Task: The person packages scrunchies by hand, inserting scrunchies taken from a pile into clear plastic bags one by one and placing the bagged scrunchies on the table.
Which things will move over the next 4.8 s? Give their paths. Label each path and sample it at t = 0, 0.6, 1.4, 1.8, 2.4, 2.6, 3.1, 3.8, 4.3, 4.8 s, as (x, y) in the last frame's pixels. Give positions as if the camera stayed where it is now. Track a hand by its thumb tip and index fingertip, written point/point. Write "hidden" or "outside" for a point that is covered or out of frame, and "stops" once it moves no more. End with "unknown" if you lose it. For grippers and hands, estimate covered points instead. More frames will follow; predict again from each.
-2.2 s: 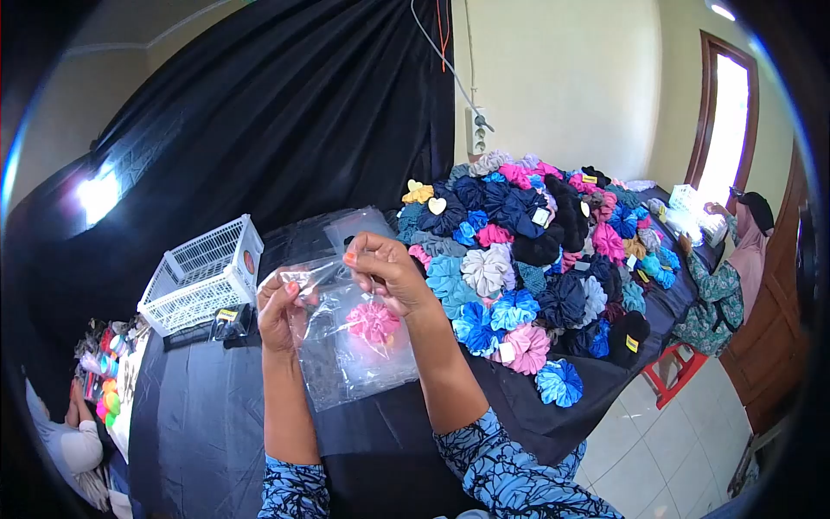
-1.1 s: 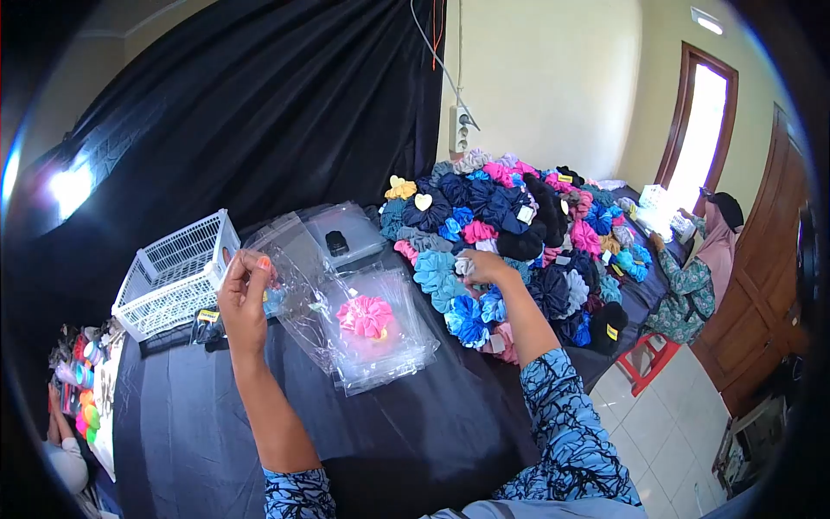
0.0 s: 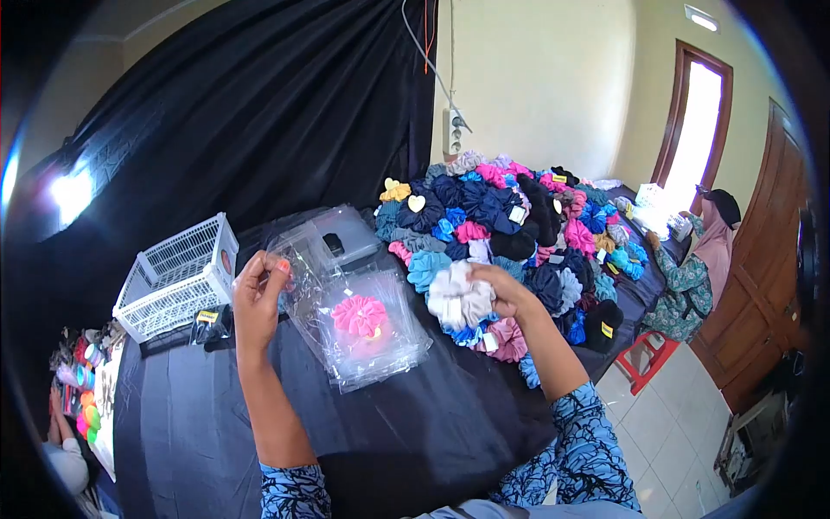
small clear plastic bag: (315, 285) (314, 296) (324, 296) (321, 291) (356, 314) (360, 316) (380, 323) (346, 308) (340, 291) (340, 291)
light grey scrunchie: (460, 296) (426, 380) (429, 382) (428, 383) (434, 388) (440, 405) (468, 250) (446, 282) (432, 384) (432, 384)
teal scrunchie with tag: (474, 260) (468, 282) (468, 282) (468, 282) (468, 282) (468, 282) hidden hidden (470, 280) (469, 280)
left hand: (285, 264)/(283, 276) (284, 263)/(283, 276) (294, 266)/(291, 279) (296, 267)/(292, 278) (338, 325)/(334, 315) (336, 327)/(335, 315) (355, 342)/(354, 330) (294, 295)/(300, 298) (284, 283)/(289, 290) (288, 282)/(291, 287)
right hand: (467, 275)/(455, 273) (444, 379)/(437, 367) (432, 379)/(432, 373) (432, 372)/(427, 365) (439, 391)/(436, 356) (455, 410)/(444, 388) (481, 266)/(478, 199) (450, 292)/(441, 268) (481, 282)/(471, 272) (469, 275)/(468, 271)

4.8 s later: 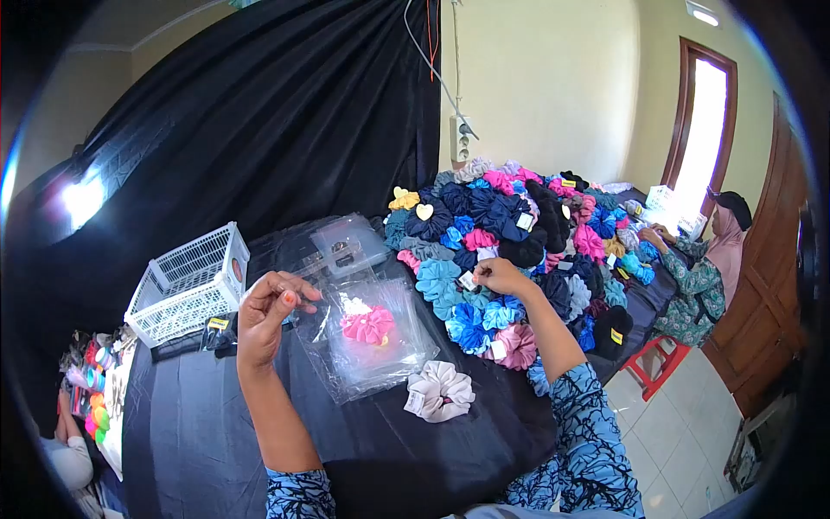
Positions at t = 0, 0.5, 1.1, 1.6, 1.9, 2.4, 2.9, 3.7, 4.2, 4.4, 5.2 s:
small clear plastic bag: (344, 301) (346, 303) (349, 314) (374, 339) (368, 328) (369, 329) (369, 316) (368, 324) (364, 327) (365, 327) (378, 308)
teal scrunchie with tag: (477, 288) (479, 291) (480, 289) (405, 229) (359, 273) (379, 288) (373, 285) (372, 315) (371, 340) (372, 340) (384, 319)
left hand: (292, 293)/(296, 297) (294, 294)/(295, 299) (311, 304)/(308, 303) (333, 331)/(344, 328) (342, 316)/(344, 314) (357, 300)/(352, 305) (347, 284)/(344, 289) (349, 285)/(347, 289) (351, 287)/(350, 288) (349, 287)/(349, 282) (363, 299)/(325, 246)
right hand: (477, 283)/(476, 279) (483, 291)/(487, 286) (482, 296)/(472, 279) (412, 234)/(406, 209) (369, 279)/(350, 241) (392, 297)/(368, 270) (380, 254)/(376, 248) (360, 266)/(375, 287) (359, 288)/(378, 301) (366, 292)/(378, 284) (404, 265)/(402, 262)

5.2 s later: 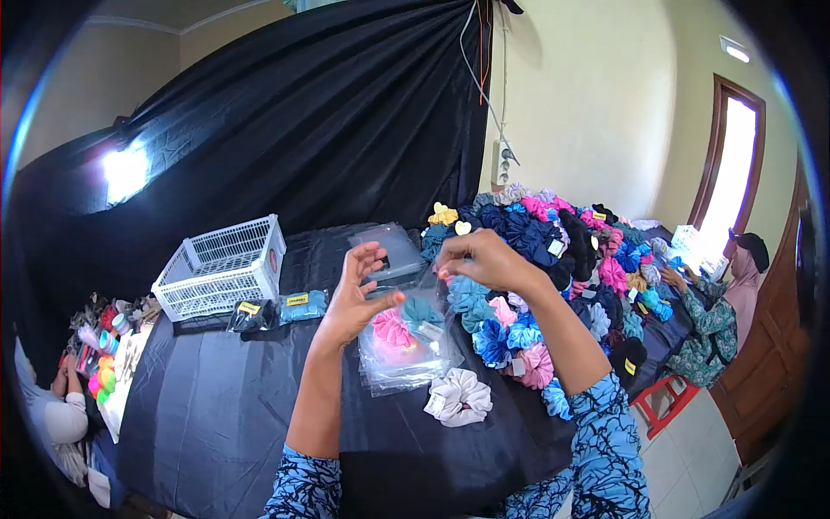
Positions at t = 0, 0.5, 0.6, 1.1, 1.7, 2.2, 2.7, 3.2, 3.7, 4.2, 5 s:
small clear plastic bag: (418, 309) (431, 281) (420, 263) (408, 250) (403, 257) (397, 280) (392, 301) (391, 293) (393, 279) (293, 291) (318, 296)
teal scrunchie with tag: (423, 319) (428, 307) (415, 294) (406, 276) (405, 286) (394, 293) (394, 306) (389, 291) (389, 276) (290, 289) (319, 295)
left hand: (407, 298)/(375, 245) (421, 302)/(415, 283) (411, 290)/(401, 275) (400, 279)/(382, 264) (361, 257)/(368, 262) (365, 263)/(358, 255) (380, 271)/(370, 265) (370, 259)/(352, 254) (388, 278)/(372, 256) (293, 285)/(269, 274) (317, 292)/(323, 279)
right hand: (447, 272)/(445, 269) (445, 229)/(445, 209) (454, 214)/(466, 188) (433, 237)/(437, 239) (438, 248)/(445, 251) (439, 270)/(430, 263) (428, 308)/(418, 310) (408, 304)/(416, 284) (428, 290)/(441, 263) (484, 318)/(480, 308) (463, 341)/(460, 333)

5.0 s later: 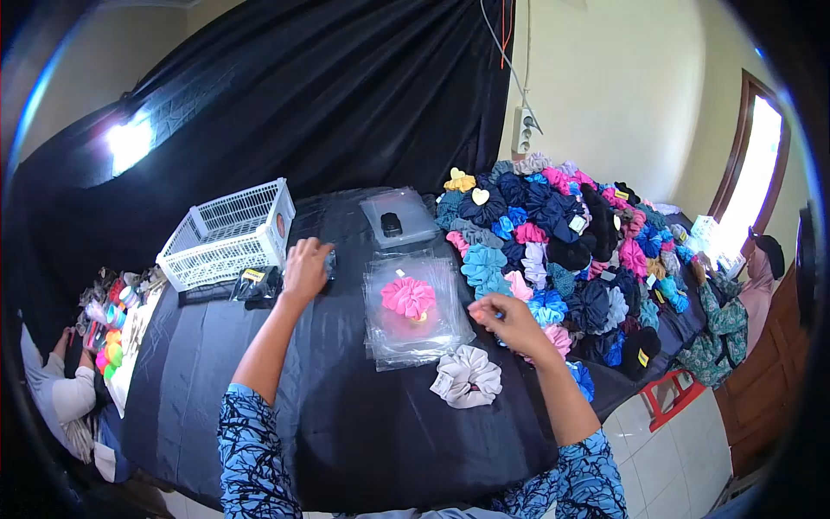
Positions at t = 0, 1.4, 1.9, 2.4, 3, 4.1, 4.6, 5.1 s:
larger clear plastic bag: (412, 309) (427, 277) (434, 300) (419, 244) (425, 272) (443, 328) (427, 337) (391, 300)
left hand: (323, 259)/(330, 245) (398, 243)/(397, 234) (395, 246)/(397, 255) (379, 242)/(385, 241) (422, 307)/(407, 251) (416, 290)/(423, 296) (405, 284)/(407, 298) (341, 246)/(344, 266)
right hand: (475, 318)/(472, 309) (471, 224)/(472, 223) (471, 246)/(472, 250) (525, 249)/(485, 220) (461, 273)/(463, 251) (484, 282)/(486, 288) (483, 302)/(479, 307) (476, 368)/(484, 341)

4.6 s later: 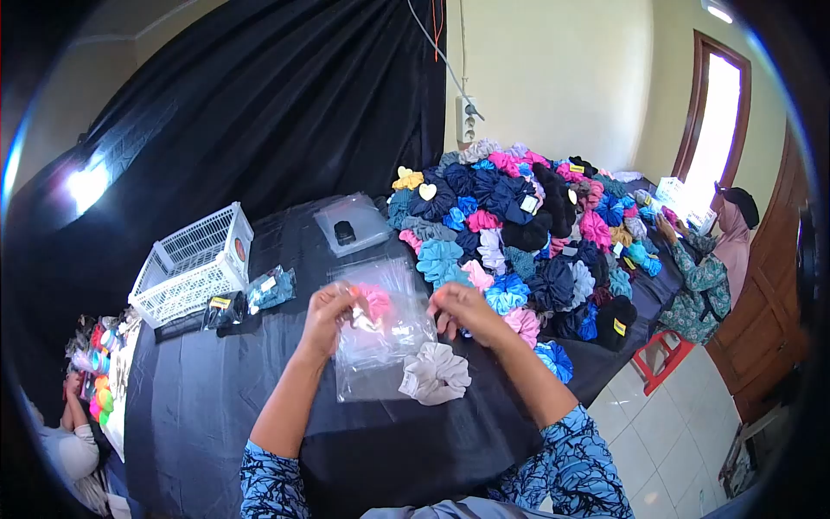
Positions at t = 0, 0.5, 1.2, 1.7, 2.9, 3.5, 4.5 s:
light grey scrunchie: (436, 374) (432, 373) (435, 366) (435, 379) (435, 383) (462, 312) (404, 303)
larger clear plastic bag: (383, 340) (336, 310) (330, 302) (324, 306) (362, 319) (384, 329) (384, 334)
left hand: (353, 291)/(357, 304) (283, 263)/(290, 282) (272, 262)/(273, 283) (264, 262)/(268, 281) (324, 310)/(327, 311) (367, 348)/(367, 337) (382, 318)/(380, 315)
right hand: (436, 298)/(434, 303) (439, 364)/(443, 336) (406, 397)/(408, 375) (426, 359)/(423, 353) (440, 393)/(436, 351) (466, 331)/(459, 273) (403, 320)/(395, 296)

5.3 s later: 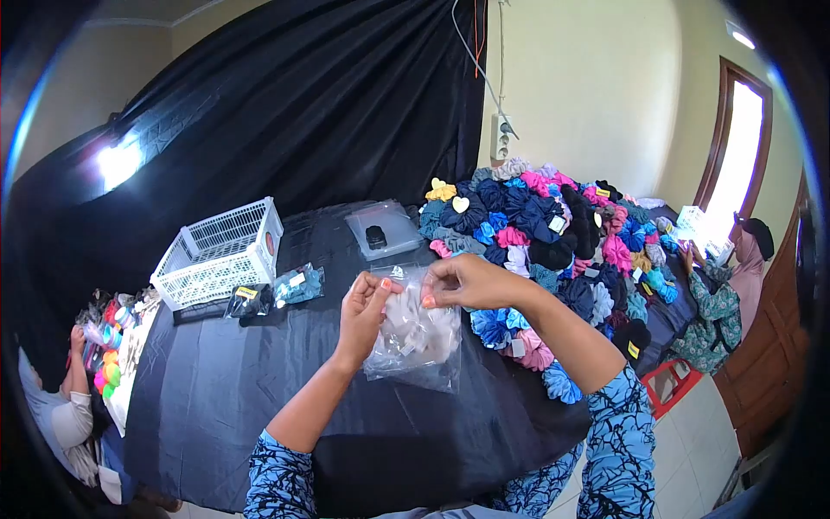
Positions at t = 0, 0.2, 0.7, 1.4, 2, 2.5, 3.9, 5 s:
light grey scrunchie: (419, 327) (419, 346) (425, 288) (420, 308) (411, 309) (385, 288) (403, 299) (389, 299)
larger clear plastic bag: (415, 331) (415, 333) (426, 282) (425, 304) (424, 303) (388, 272) (404, 294) (393, 300)
left hand: (387, 282)/(385, 291) (392, 289)/(394, 294) (387, 302)/(413, 280) (402, 294)/(414, 282) (410, 300)/(404, 281) (377, 281)/(367, 265) (359, 273)/(364, 278) (348, 269)/(346, 274)
right hand: (426, 305)/(433, 296) (428, 314)/(428, 310) (456, 254)/(460, 256) (470, 270)/(441, 273) (481, 281)/(438, 291) (455, 286)/(457, 270) (446, 269)/(444, 263) (409, 307)/(419, 291)

